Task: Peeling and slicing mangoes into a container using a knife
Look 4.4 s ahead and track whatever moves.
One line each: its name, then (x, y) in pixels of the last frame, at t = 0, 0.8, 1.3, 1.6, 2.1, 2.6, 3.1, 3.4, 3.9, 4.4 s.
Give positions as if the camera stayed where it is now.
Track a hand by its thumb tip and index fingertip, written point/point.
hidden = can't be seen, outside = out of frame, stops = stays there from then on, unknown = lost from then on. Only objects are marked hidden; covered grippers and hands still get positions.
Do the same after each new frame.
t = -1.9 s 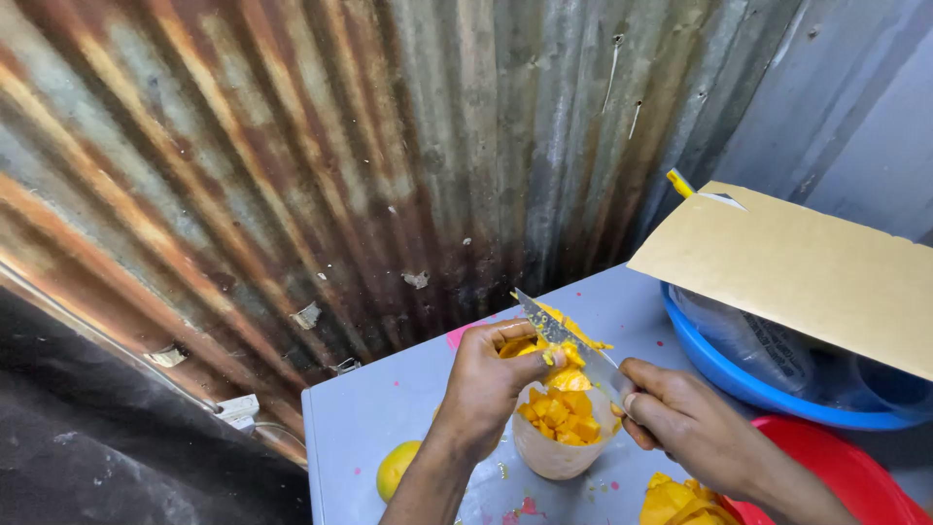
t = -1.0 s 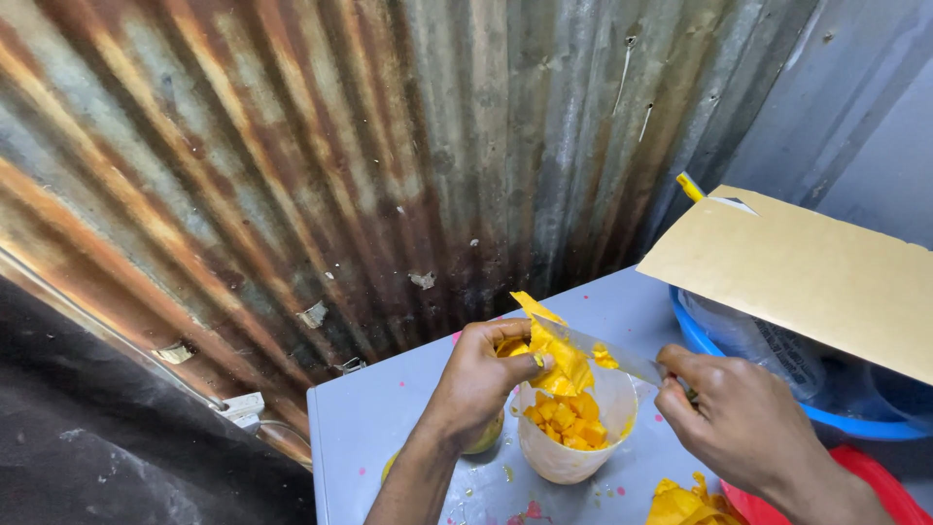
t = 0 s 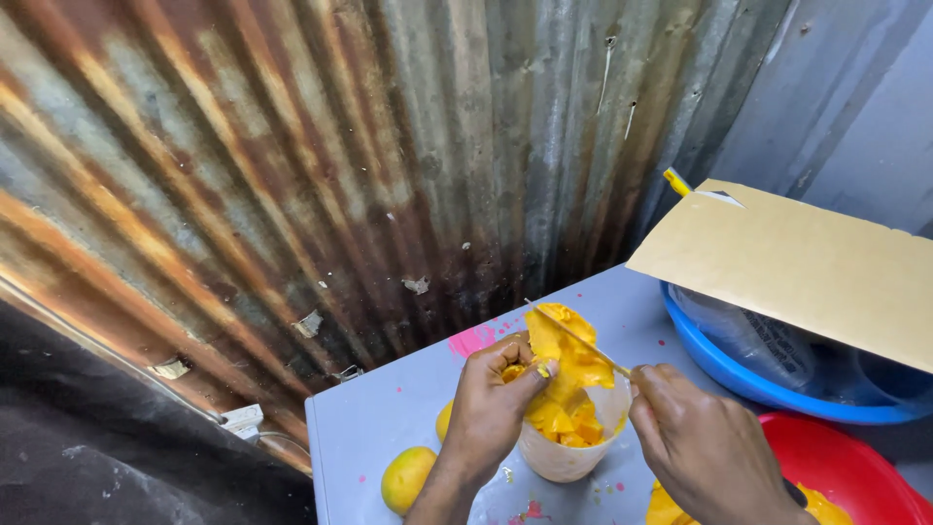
black-handled kitchen knife: (609, 362) (596, 362) (602, 340) (606, 316) (579, 287) (584, 359) (585, 364) (582, 378) (586, 364) (588, 364)
ragged mango peel with flesh: (566, 354) (565, 369) (549, 349) (562, 348) (549, 351) (531, 347) (569, 364) (579, 366) (576, 367) (570, 366)
left hand: (551, 363)/(524, 385) (548, 358)/(536, 359) (524, 346)/(516, 366) (539, 342)/(520, 344) (550, 335)/(538, 343) (512, 339)/(522, 338) (540, 349)/(555, 348) (549, 349)/(554, 367) (548, 354)/(551, 370) (543, 360)/(546, 387)
right hand: (636, 398)/(634, 393) (621, 394)/(625, 413) (609, 380)/(606, 393) (582, 334)/(580, 333) (559, 323)/(557, 314) (607, 395)/(597, 396) (609, 411)/(600, 387) (599, 416)/(600, 423) (601, 408)/(605, 403) (606, 413)/(606, 400)

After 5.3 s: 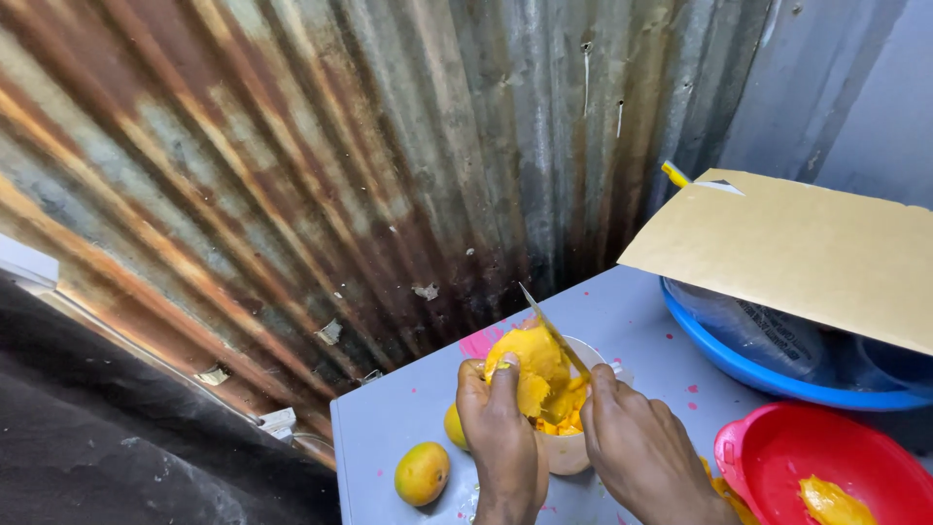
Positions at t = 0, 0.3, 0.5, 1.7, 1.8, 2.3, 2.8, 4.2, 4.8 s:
black-handled kitchen knife: (576, 359) (575, 362) (587, 356) (610, 358) (610, 344) (524, 299) (552, 340) (567, 363) (538, 373)
ragged mango peel with flesh: (534, 366) (529, 367) (522, 365) (526, 337) (524, 340) (526, 394) (501, 362) (514, 351) (523, 343)
left hand: (508, 359)/(506, 376) (500, 356)/(504, 362) (492, 356)/(500, 360) (493, 332)/(489, 340) (489, 339)/(486, 347) (511, 372)/(519, 356) (480, 334)/(474, 354) (495, 347)/(492, 364) (498, 350)/(493, 367)
right hand: (594, 403)/(598, 378) (595, 407)/(597, 388) (606, 405)/(611, 371) (577, 370)/(584, 366) (572, 363)/(586, 352) (536, 351)/(537, 336) (570, 377)/(560, 348) (597, 411)/(589, 397) (557, 424)/(559, 413)

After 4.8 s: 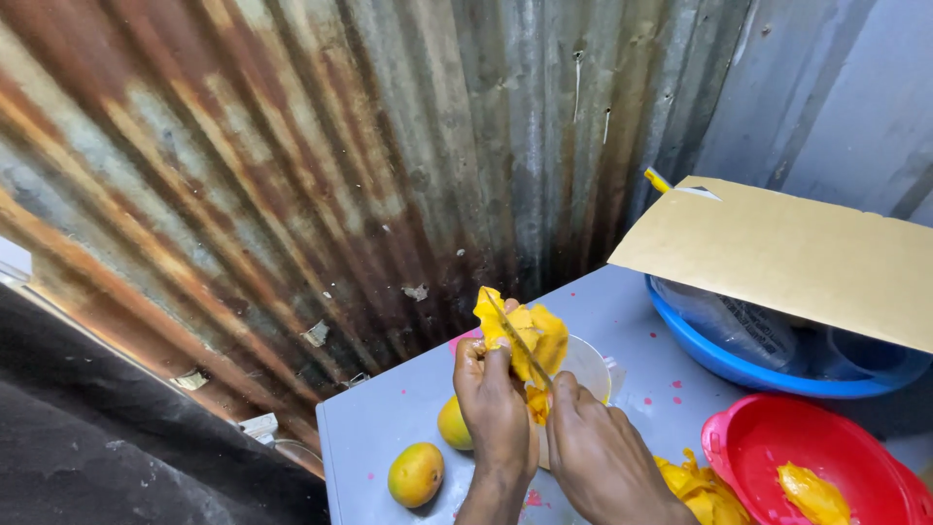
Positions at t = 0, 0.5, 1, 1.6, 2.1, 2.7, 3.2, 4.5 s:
black-handled kitchen knife: (538, 367) (560, 362) (557, 354) (561, 347) (571, 341) (556, 346) (556, 338) (549, 342)
ragged mango peel with flesh: (526, 337) (532, 350) (522, 349) (522, 355) (534, 367) (540, 370) (537, 373) (542, 378)
left hand: (501, 344)/(497, 360) (509, 354)/(498, 369) (508, 347)/(502, 360) (509, 336)/(496, 356) (512, 344)/(500, 357) (518, 348)/(499, 367) (517, 352)/(500, 370) (533, 339)/(520, 346)
right hand: (559, 416)/(559, 406) (582, 405)/(582, 407) (581, 396)/(582, 390) (581, 392)/(586, 380) (598, 387)/(597, 383) (589, 385)/(584, 375) (582, 382)/(584, 377) (573, 381)/(573, 369)

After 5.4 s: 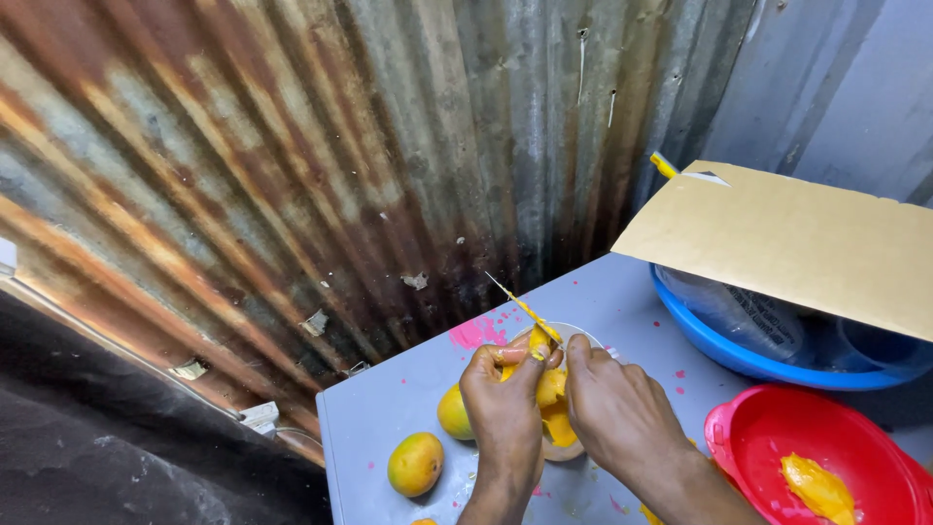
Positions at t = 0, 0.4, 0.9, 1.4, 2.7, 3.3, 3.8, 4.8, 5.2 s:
black-handled kitchen knife: (553, 334) (554, 340) (618, 431) (683, 495) hidden outside (530, 513) (530, 498) (514, 484)
ragged mango peel with flesh: (550, 385) (550, 392) (508, 359) (533, 340) (758, 455) stops
cut mango half: (423, 522) (423, 522) (423, 522) (423, 522) (423, 522) outside outside outside outside
left hand: (545, 346)/(527, 358) (544, 357)/(526, 365) (497, 326)/(494, 330) (523, 301)/(518, 312) outside/(476, 502) outside outside/(429, 519) outside/(402, 501) (381, 522)/(428, 485)
right hand: (582, 390)/(580, 373) (586, 385)/(583, 366) (606, 416)/(623, 434) (673, 485)/(684, 515) unknown

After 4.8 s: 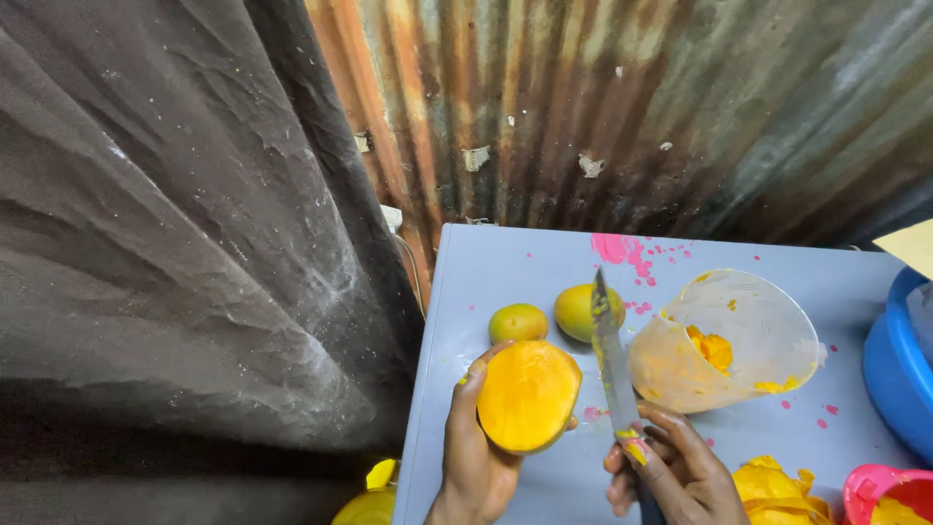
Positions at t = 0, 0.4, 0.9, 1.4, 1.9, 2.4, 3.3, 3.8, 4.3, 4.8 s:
black-handled kitchen knife: (624, 413) (620, 393) (627, 417) (613, 410) (618, 422) (618, 429) (597, 429) (584, 379) (588, 370) (573, 355)
cut mango half: (528, 395) (540, 403) (532, 404) (557, 422) (564, 388) (566, 380) (582, 377) (581, 391) (582, 384) (570, 373)
left hand: (478, 365)/(514, 346) (504, 350)/(549, 347) (520, 353)/(552, 346) (544, 368)/(562, 366) (536, 339)/(563, 340) (518, 310)/(562, 328) (527, 325)/(549, 326) (538, 329)/(593, 327) (566, 350)/(560, 332) (558, 348)/(540, 337)
right hand: (635, 451)/(632, 412) (610, 429)/(604, 402) (608, 451)/(622, 444) (605, 474)/(642, 467) (609, 452)/(621, 479) (611, 455)/(624, 453) (587, 462)/(606, 460) (605, 452)/(630, 470) (580, 438)/(581, 393) (580, 424)/(578, 433)

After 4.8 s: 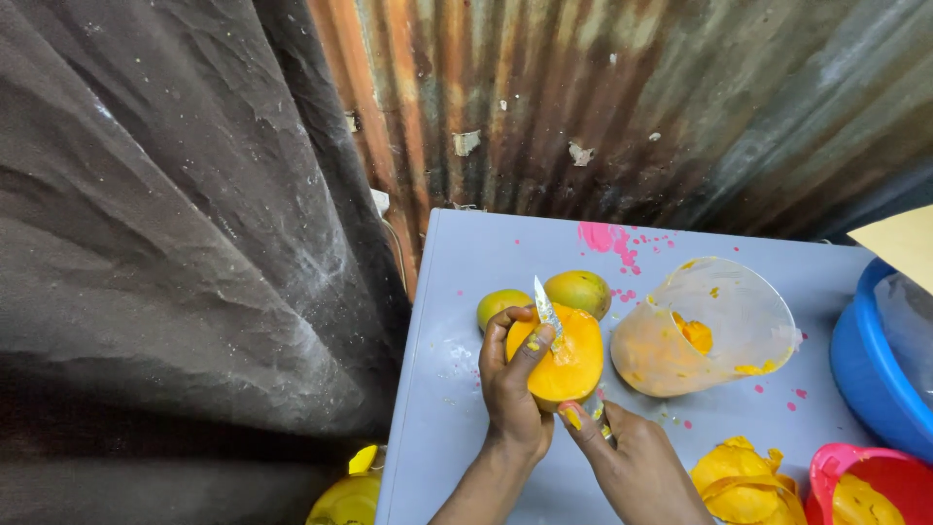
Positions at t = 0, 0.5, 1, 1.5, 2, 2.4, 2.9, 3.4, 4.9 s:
black-handled kitchen knife: (560, 340) (538, 324) (537, 368) (652, 400) (643, 426) (643, 427) (686, 437) (752, 452) (773, 358)
cut mango half: (561, 354) (552, 347) (553, 332) (525, 359) (544, 363) (537, 380) stops
mango wedge with skin: hidden hidden hidden (619, 410) (619, 415) (624, 421) (656, 424) (644, 389) (677, 355)
left hand: (546, 331)/(529, 321) (541, 330)/(519, 319) (498, 313)/(523, 305) (508, 342)/(509, 323) (532, 364)/(538, 348) (588, 410)/(608, 388) (637, 425)/(640, 409) (632, 402)/(630, 380) (653, 357)/(653, 326)
right hand: (565, 406)/(563, 415) (550, 395)/(580, 437) (551, 377)/(576, 440) (631, 427)/(647, 429) (632, 456)/(659, 431) (635, 450)/(653, 433) (662, 448)/(686, 428) (724, 474)/(720, 466) (738, 381)/(726, 382)

